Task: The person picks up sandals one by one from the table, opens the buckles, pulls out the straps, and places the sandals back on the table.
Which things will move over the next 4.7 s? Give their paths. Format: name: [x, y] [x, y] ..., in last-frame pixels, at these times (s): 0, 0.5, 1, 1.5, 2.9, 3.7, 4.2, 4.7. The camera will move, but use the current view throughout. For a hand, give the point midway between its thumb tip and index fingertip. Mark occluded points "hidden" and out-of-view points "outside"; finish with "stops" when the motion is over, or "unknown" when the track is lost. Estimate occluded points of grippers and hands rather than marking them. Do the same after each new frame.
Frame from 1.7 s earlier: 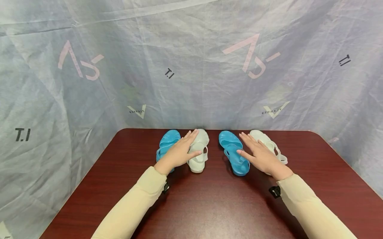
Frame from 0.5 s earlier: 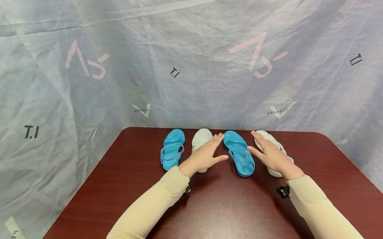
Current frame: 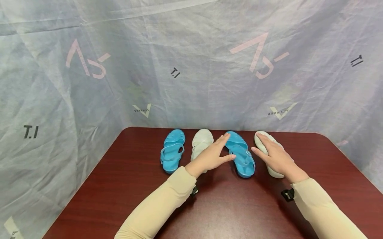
left hand: [234, 145] [240, 147] [252, 146] [257, 144] [266, 144] [274, 148] [271, 149] [273, 155]
right hand: [256, 142] [258, 142] [265, 139] [274, 139] [283, 139] [286, 147] unknown

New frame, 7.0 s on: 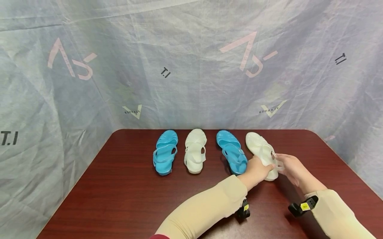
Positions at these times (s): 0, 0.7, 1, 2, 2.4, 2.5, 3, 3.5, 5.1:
white sandal: [262, 155] [262, 158] [262, 159] [263, 164] [265, 168] [265, 168] [266, 171] [266, 173] [267, 177]
right hand: [276, 156] [276, 159] [276, 160] [277, 165] [277, 170] [277, 170] [280, 172] [279, 174] [281, 178]

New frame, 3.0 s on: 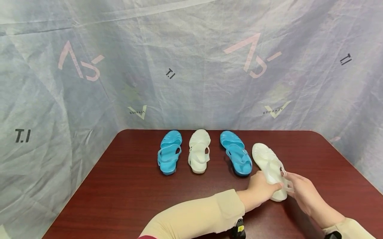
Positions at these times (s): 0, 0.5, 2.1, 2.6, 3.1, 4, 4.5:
right hand: [284, 173] [284, 175] [286, 179] [290, 187] [291, 189] [292, 187] [293, 192]

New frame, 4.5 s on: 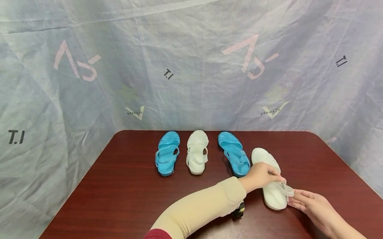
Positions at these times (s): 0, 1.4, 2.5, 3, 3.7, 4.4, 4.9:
right hand: [291, 193] [291, 195] [289, 191] [287, 188] [289, 185] [284, 180] [280, 176]

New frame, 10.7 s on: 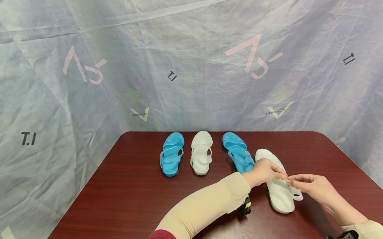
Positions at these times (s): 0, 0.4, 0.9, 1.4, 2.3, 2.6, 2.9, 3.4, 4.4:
left hand: [287, 177] [285, 175] [282, 173] [280, 173] [286, 180] [283, 178] [280, 176] [277, 174] [283, 179]

